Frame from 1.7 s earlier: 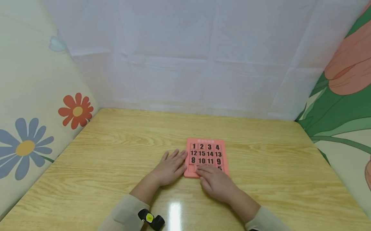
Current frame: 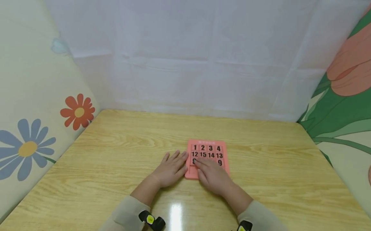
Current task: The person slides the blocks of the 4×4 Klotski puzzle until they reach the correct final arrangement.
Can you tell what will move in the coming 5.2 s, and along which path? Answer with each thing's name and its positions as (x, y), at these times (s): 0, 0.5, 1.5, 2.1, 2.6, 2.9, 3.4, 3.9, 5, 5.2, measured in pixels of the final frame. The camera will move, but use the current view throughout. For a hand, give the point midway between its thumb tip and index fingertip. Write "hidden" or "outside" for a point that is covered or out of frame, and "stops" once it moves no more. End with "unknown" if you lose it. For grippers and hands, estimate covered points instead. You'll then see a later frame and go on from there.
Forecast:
pink number 8 tile: (194, 162) (194, 164) (194, 170) stops
pink number 15 tile: (203, 155) (203, 155) (203, 155) (203, 155) (203, 155) (203, 155) (203, 155) (203, 155) (195, 155) (195, 154)

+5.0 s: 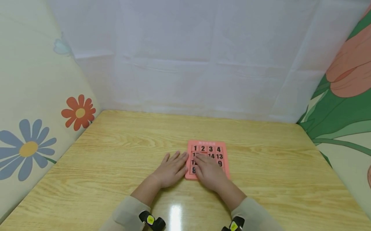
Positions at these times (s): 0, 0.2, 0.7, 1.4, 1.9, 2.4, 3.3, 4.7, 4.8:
pink number 14 tile: (212, 156) (212, 156) (212, 156) (211, 156) (205, 156) stops
pink number 13 tile: (220, 157) (220, 157) (220, 157) (220, 157) (220, 157) (220, 157) (219, 157) (212, 156) (212, 156)
right hand: (182, 161) (181, 160) (185, 161) (191, 161) (186, 161) (184, 161) (201, 159) (196, 160) (196, 160)

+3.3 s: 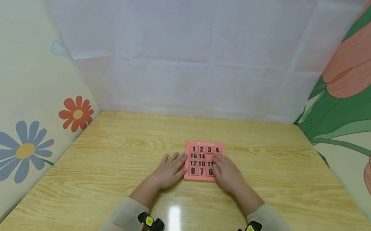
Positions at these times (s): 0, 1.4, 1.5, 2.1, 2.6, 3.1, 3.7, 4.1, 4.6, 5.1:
pink number 13 tile: (217, 157) (210, 157) stops
right hand: (200, 160) (194, 160) (194, 160) (205, 163) (206, 167) (206, 163) (205, 160) (205, 161) (208, 174) (207, 178)

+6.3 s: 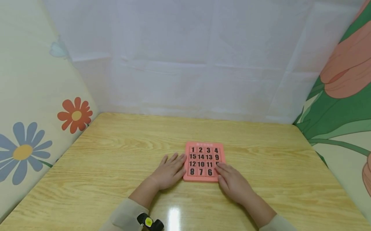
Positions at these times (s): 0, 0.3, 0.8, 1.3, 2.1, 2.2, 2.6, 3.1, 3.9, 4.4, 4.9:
pink number 6 tile: (210, 173) (210, 173) (210, 172) (214, 173) (218, 173) stops
right hand: (204, 170) (202, 171) (194, 178) (198, 178) (203, 178) (203, 178) (202, 177) (188, 177) (190, 177) unknown

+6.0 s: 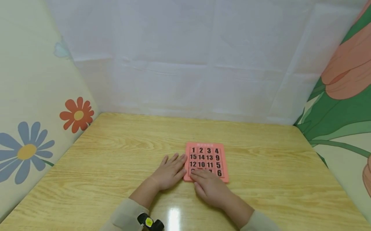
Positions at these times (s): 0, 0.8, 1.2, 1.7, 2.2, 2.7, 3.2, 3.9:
pink number 8 tile: (193, 173) (200, 172) (201, 172) (202, 172) hidden hidden hidden hidden
pink number 12 tile: (193, 164) (193, 164) (193, 164) (193, 164) (193, 164) (193, 164) (193, 168) (193, 172)
right hand: (180, 177) (186, 177) (189, 177) (188, 175) (184, 169) (182, 166) (182, 170) (182, 175)

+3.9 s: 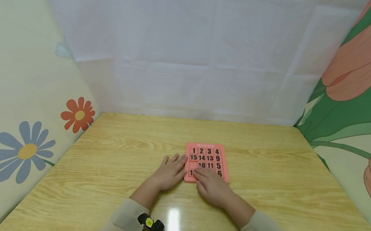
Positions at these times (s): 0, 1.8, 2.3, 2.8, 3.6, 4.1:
pink number 15 tile: (194, 157) (193, 161) (193, 165) stops
right hand: (183, 175) (182, 166) (183, 169) (184, 168) (186, 163) (182, 163)

